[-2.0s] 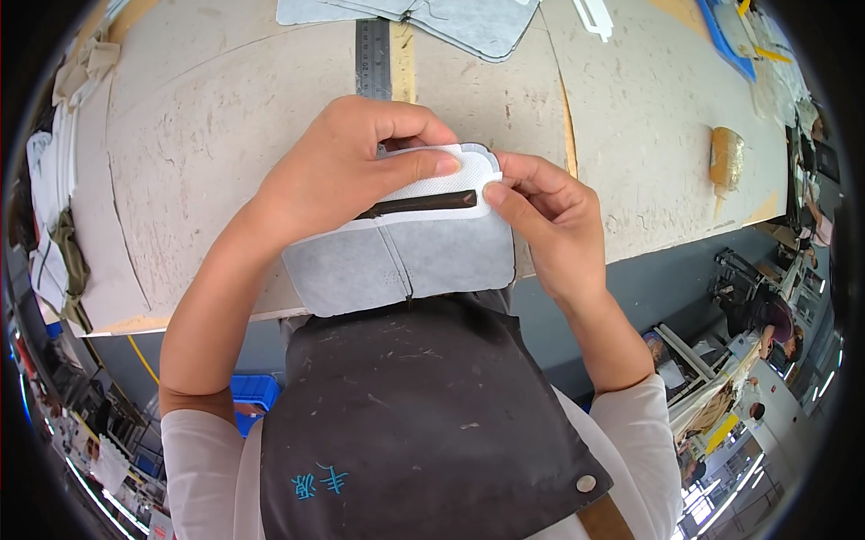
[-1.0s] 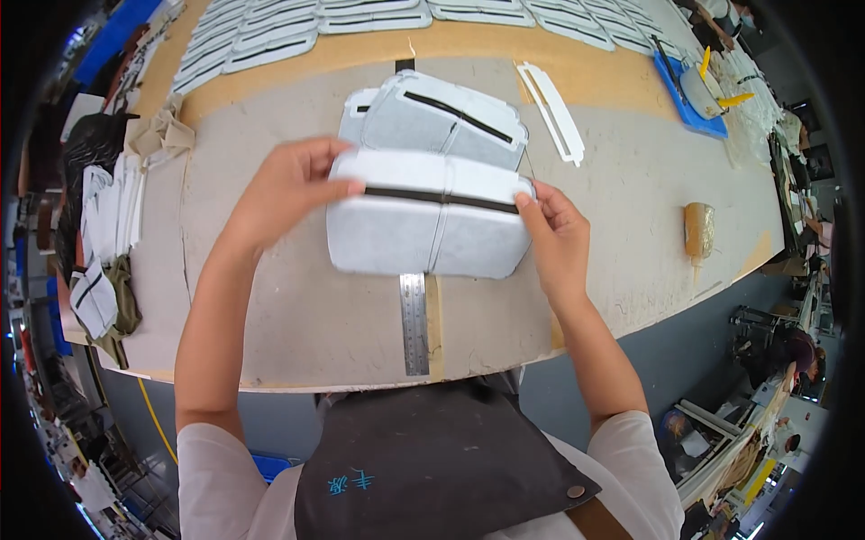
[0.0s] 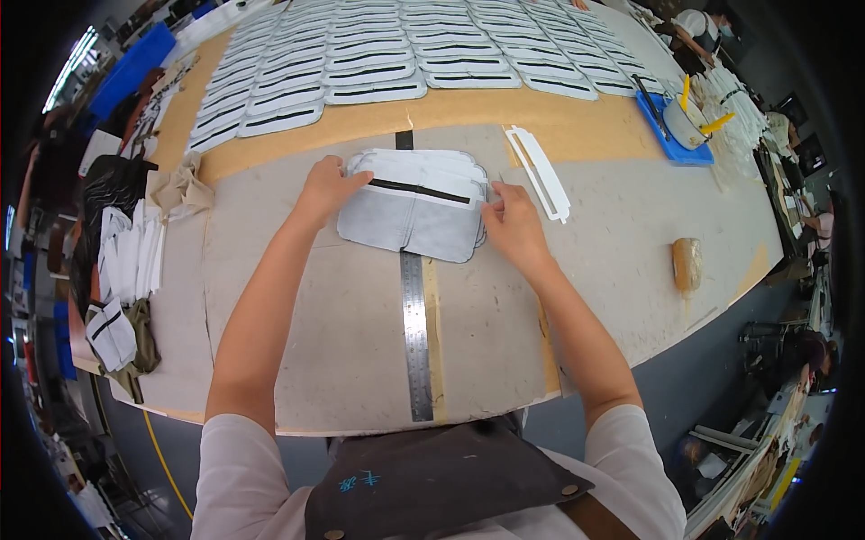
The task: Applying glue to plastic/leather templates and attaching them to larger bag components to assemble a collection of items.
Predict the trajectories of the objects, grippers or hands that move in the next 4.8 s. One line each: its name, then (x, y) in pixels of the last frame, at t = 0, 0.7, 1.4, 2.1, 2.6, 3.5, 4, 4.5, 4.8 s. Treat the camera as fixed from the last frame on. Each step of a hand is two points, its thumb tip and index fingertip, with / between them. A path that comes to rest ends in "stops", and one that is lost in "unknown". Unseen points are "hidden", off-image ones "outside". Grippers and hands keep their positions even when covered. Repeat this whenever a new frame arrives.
grey zipper panel with white template: (412, 207) (437, 148) stops
small stack of grey panels with white templates: (416, 200) (436, 146) (429, 147) stops
grey zipper panel with dark back: (111, 336) (111, 336) (111, 336) (111, 336) (111, 336) (126, 339) (109, 345) (177, 321) (197, 312)
left hand: (372, 178)/(347, 176) (387, 140)/(380, 137) (312, 360)/(300, 326) (345, 358)/(332, 323) (280, 367)/(276, 343) (140, 338)/(126, 322) (126, 372)/(124, 365) (123, 334)/(124, 340) (120, 349)/(112, 336)
right hand: (485, 205)/(492, 185) (533, 209)/(539, 186) (523, 325)/(512, 286) (531, 322)/(525, 284) (541, 319)/(530, 284) (238, 363)/(241, 365) (139, 323)/(135, 312) (201, 320)/(198, 316) (214, 325)/(223, 312)

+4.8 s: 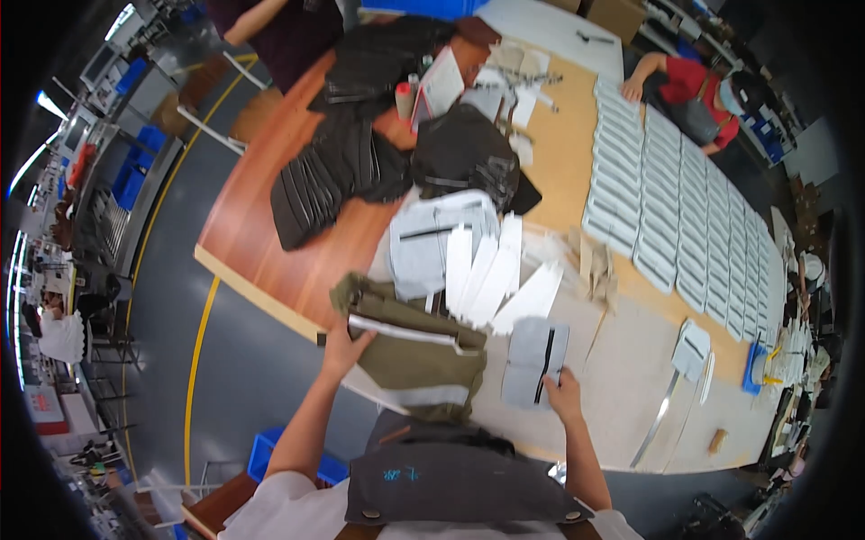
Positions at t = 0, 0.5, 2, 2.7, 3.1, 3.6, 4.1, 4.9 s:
grey zipper panel with dark back: (535, 362) (462, 366) (475, 351) stops
left hand: (371, 329)/(354, 303) (370, 308)/(353, 286) (412, 254)/(396, 221) (409, 248)/(391, 214) (414, 244)/(399, 218) (444, 236)/(422, 221) (437, 238)/(426, 215) (433, 237)/(419, 219)
right hand: (544, 377)/(551, 368) (467, 367)/(459, 370) (482, 334)/(485, 335) (480, 338)/(489, 343) (453, 296)/(446, 267) (455, 299)/(451, 269) (455, 294)/(451, 264) (461, 296)/(458, 265)

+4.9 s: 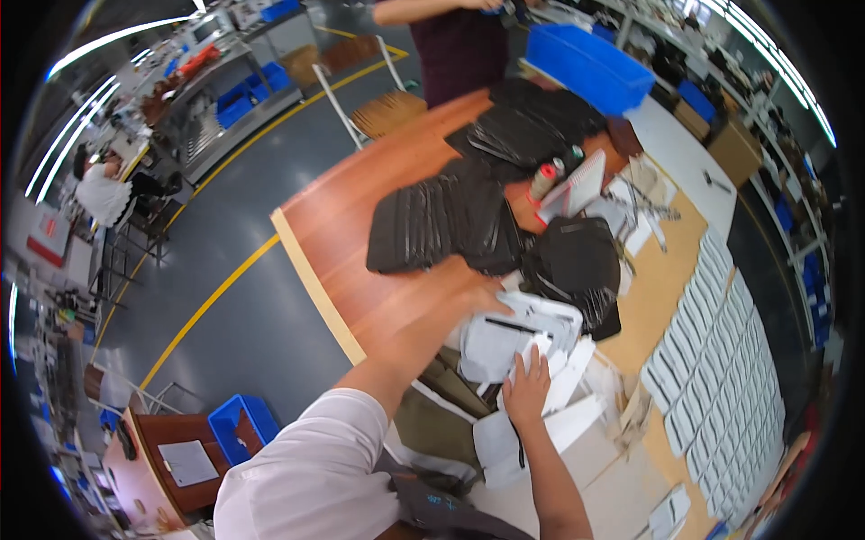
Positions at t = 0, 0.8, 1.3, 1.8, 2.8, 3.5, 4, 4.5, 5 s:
stack of plain grey zipper panels: (503, 340) (490, 342) (496, 331) (474, 319) (508, 494) (511, 491) (506, 502) (512, 505) (471, 530)
left hand: (510, 320)/(501, 294) (492, 317)/(493, 286) (489, 320)/(494, 295) (456, 290)/(455, 266) (530, 471)/(537, 445) (522, 472)/(552, 463) (512, 491)/(528, 496) (515, 496)/(540, 496) (477, 523)/(489, 523)
right hand: (506, 382)/(518, 354) (492, 376)/(510, 347) (488, 375)/(506, 348) (507, 355)/(525, 337) (562, 531)/(560, 521) (542, 511)/(561, 502) (540, 530)/(554, 523) (525, 531)/(536, 523) (553, 534)/(564, 529)

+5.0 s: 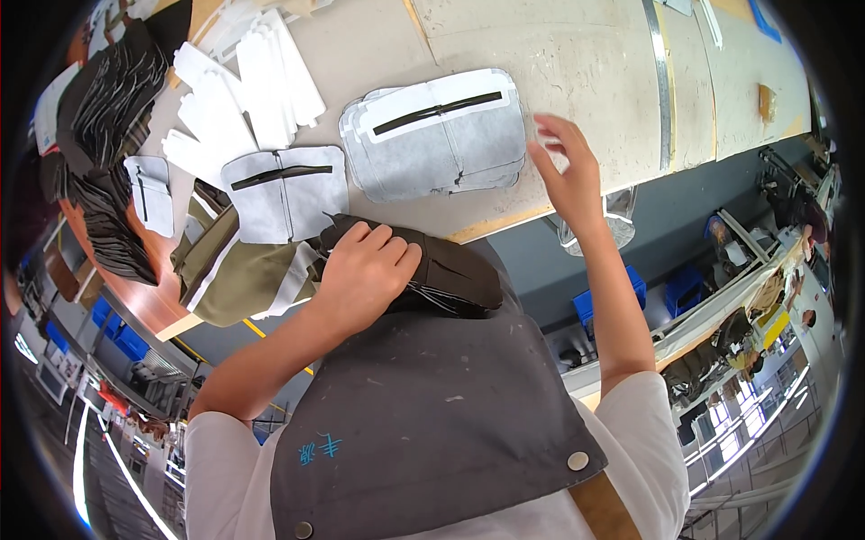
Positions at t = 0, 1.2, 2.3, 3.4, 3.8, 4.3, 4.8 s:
stack of plain grey zipper panels: (419, 267) (418, 267) (415, 254) (420, 239) (421, 243) (412, 260) (419, 249)
thick stack of grey panels with white templates: (434, 136) (433, 149) (425, 144) (436, 147) (435, 149) (405, 202) (438, 151)
left hand: (394, 269)/(406, 252) (398, 267)/(410, 251) (409, 256)/(410, 250) (410, 244)/(411, 236) (408, 245)/(413, 236) (410, 248)/(415, 238) (405, 251)/(409, 242)
right hand: (528, 145)/(535, 122) (501, 128)/(497, 117) (494, 150)/(484, 141) (486, 116)/(497, 81) (485, 133)/(493, 101) (472, 253)/(451, 225) (485, 126)/(492, 100)

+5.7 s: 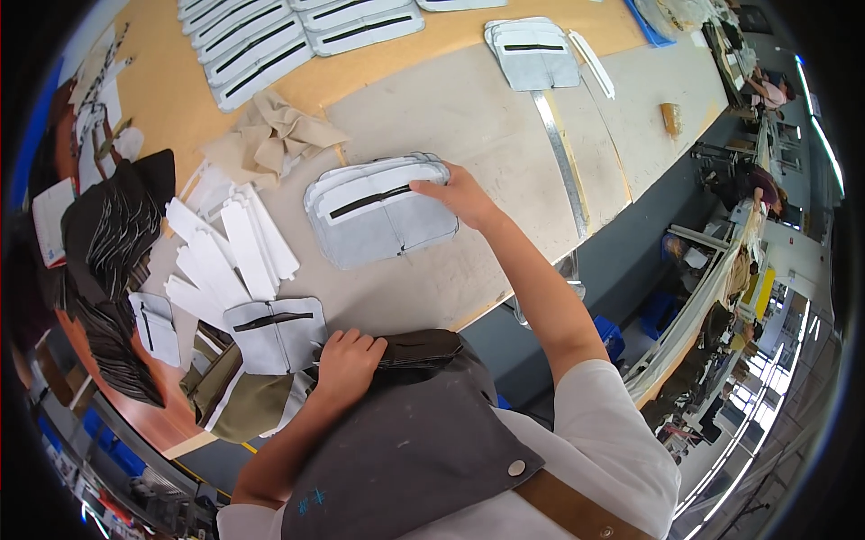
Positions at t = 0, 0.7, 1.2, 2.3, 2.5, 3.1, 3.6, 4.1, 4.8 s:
stack of plain grey zipper panels: (395, 351) (395, 347) (381, 315) (378, 308) stops
thick stack of grey panels with white templates: (383, 209) (444, 156) (441, 151) (448, 154) (446, 147) (442, 147) (441, 153) (436, 155) (510, 55)
left hand: (369, 356)/(379, 346) (368, 351)/(376, 342) (365, 301)/(368, 277) (415, 140)/(410, 135) (436, 165)/(441, 152) (430, 152)/(423, 146) (417, 163)/(407, 137) (400, 170)/(386, 121) (339, 260)/(328, 226)
right hand: (411, 185)/(412, 170) (485, 129)/(495, 112) (500, 204)/(508, 180) (499, 189)/(487, 183) (492, 186)/(482, 180) (489, 180)/(479, 172) (494, 142)/(496, 135) (471, 142)/(472, 138) (552, 51)/(562, 40)

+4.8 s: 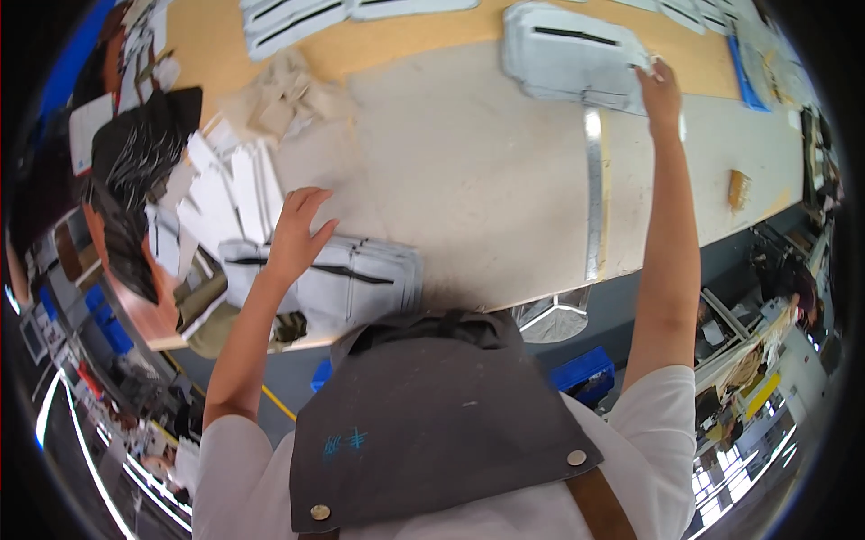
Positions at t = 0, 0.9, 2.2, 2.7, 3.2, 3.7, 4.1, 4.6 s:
stack of plain grey zipper panels: (351, 282) (359, 280) (449, 188) (465, 193) stops
grey zipper panel with black back: (162, 238) (162, 238) (162, 238) (178, 222) (147, 255) (314, 246) (342, 234) (332, 230)
left hand: (333, 224)/(329, 190) (334, 263)/(324, 244) (247, 267)/(246, 264) (188, 235)/(180, 249) (160, 251)/(159, 256) (342, 276)/(330, 260) (314, 219)/(299, 208) (294, 225)/(300, 215)
right hand: (626, 68)/(642, 59) (405, 260)/(405, 232) (505, 162)/(515, 144) (542, 177)/(552, 158) (458, 166)/(460, 148) (396, 191)/(364, 205) (400, 206)/(394, 205) (422, 196)/(402, 195)

